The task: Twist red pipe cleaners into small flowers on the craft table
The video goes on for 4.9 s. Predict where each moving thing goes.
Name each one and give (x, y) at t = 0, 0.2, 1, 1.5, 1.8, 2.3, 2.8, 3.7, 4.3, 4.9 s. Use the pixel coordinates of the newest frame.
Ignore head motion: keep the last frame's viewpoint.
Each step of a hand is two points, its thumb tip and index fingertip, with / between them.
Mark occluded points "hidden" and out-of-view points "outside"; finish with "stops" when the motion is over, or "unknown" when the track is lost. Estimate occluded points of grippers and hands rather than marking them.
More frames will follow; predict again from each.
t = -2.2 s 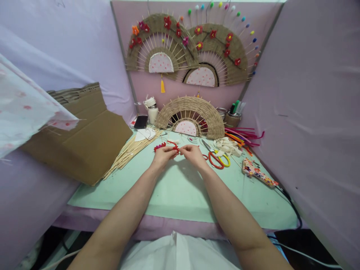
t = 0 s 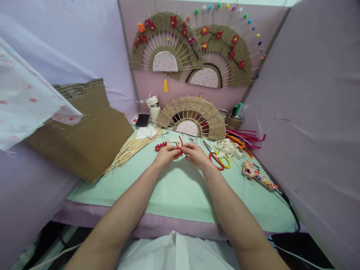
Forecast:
red pipe cleaner flower: (180, 149) (180, 149) (182, 150) (177, 146) (178, 146) (177, 146) (177, 145) (179, 148) (174, 144) (178, 148)
left hand: (182, 150)/(182, 150) (183, 151)/(182, 150) (185, 152)/(183, 150) (178, 144)/(178, 143) (179, 146)/(178, 145) (179, 145)/(177, 144) (179, 145)/(178, 143) (181, 147)/(179, 147) (178, 145)/(177, 144) (180, 147)/(179, 147)

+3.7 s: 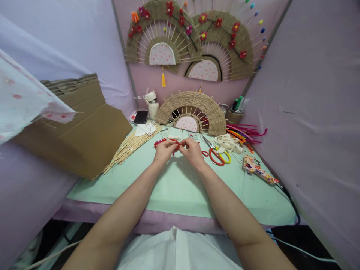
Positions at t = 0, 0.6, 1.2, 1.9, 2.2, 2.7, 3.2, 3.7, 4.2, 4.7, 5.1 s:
right hand: (181, 146)/(180, 146) (181, 142)/(180, 144) (180, 146)/(180, 148) (184, 141)/(180, 139) (183, 142)/(178, 140) (182, 142)/(179, 141) (180, 144)/(178, 145) (180, 146)/(179, 149) (183, 142)/(180, 140) (183, 138)/(182, 143) (183, 141)/(182, 143)

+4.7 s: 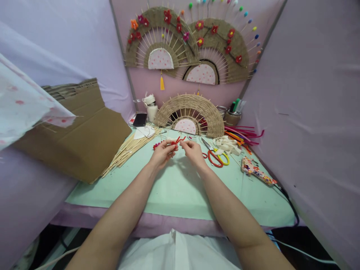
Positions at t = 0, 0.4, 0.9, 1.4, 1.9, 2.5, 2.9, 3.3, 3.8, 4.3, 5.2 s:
left hand: (177, 145)/(174, 143) (181, 150)/(177, 145) (178, 146)/(175, 144) (181, 147)/(178, 146) (179, 149)/(179, 147) (180, 149)/(181, 146) (177, 146)/(176, 145) (179, 147)/(177, 148) (175, 145)/(174, 144) (178, 148)/(179, 147) (175, 145)/(176, 144)
right hand: (181, 141)/(180, 145) (181, 144)/(180, 146) (181, 142)/(180, 145) (182, 144)/(180, 143) (182, 147)/(178, 146) (182, 149)/(180, 151) (180, 148)/(178, 146) (180, 148)/(177, 149) (180, 145)/(180, 147) (180, 148)/(180, 149) (179, 144)/(180, 148)

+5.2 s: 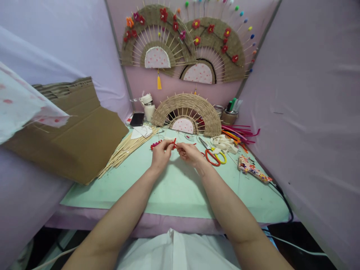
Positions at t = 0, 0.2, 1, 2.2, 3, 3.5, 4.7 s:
red pipe cleaner flower: (174, 145) (175, 146) (174, 149) (173, 148) (175, 146) (174, 146) (177, 153)
left hand: (173, 144)/(174, 143) (174, 146)/(176, 145) (175, 145)/(174, 147) (175, 146)/(173, 148) (174, 143)/(175, 143) (174, 147)/(174, 145) (160, 138)/(163, 140)

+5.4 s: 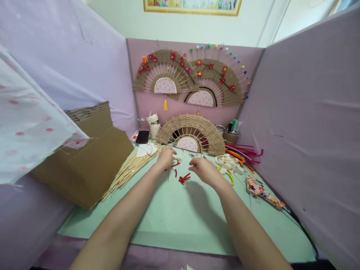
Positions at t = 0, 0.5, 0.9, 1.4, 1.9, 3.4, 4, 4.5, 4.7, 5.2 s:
thin white flower stamens: hidden hidden hidden (186, 150) (179, 149) (185, 161) (184, 165) (186, 164) (185, 162) (186, 158)
left hand: (174, 156)/(177, 155) (175, 156)/(176, 158) (175, 156)/(177, 158) (175, 155)/(177, 156) (179, 146)/(179, 148) (187, 164)/(186, 167) (187, 171)/(184, 175) (187, 168)/(186, 170) (187, 162)/(188, 163) (185, 159)/(184, 161)
right hand: (189, 167)/(188, 165) (181, 156)/(182, 155) (182, 155)/(183, 158) (188, 149)/(188, 152) (182, 149)/(182, 152) (186, 160)/(182, 159) (185, 164)/(183, 167) (186, 162)/(185, 165) (188, 159)/(186, 161) (188, 156)/(183, 155)

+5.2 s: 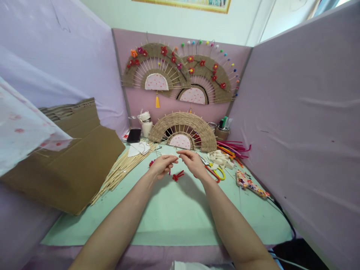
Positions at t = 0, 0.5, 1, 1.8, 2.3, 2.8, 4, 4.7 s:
right hand: (181, 154)/(176, 153) (179, 155)/(176, 154) (179, 157)/(179, 161) (180, 156)/(179, 158) (180, 155)/(180, 158) (179, 155)/(179, 159) (177, 156)/(177, 156) (180, 157)/(180, 157)

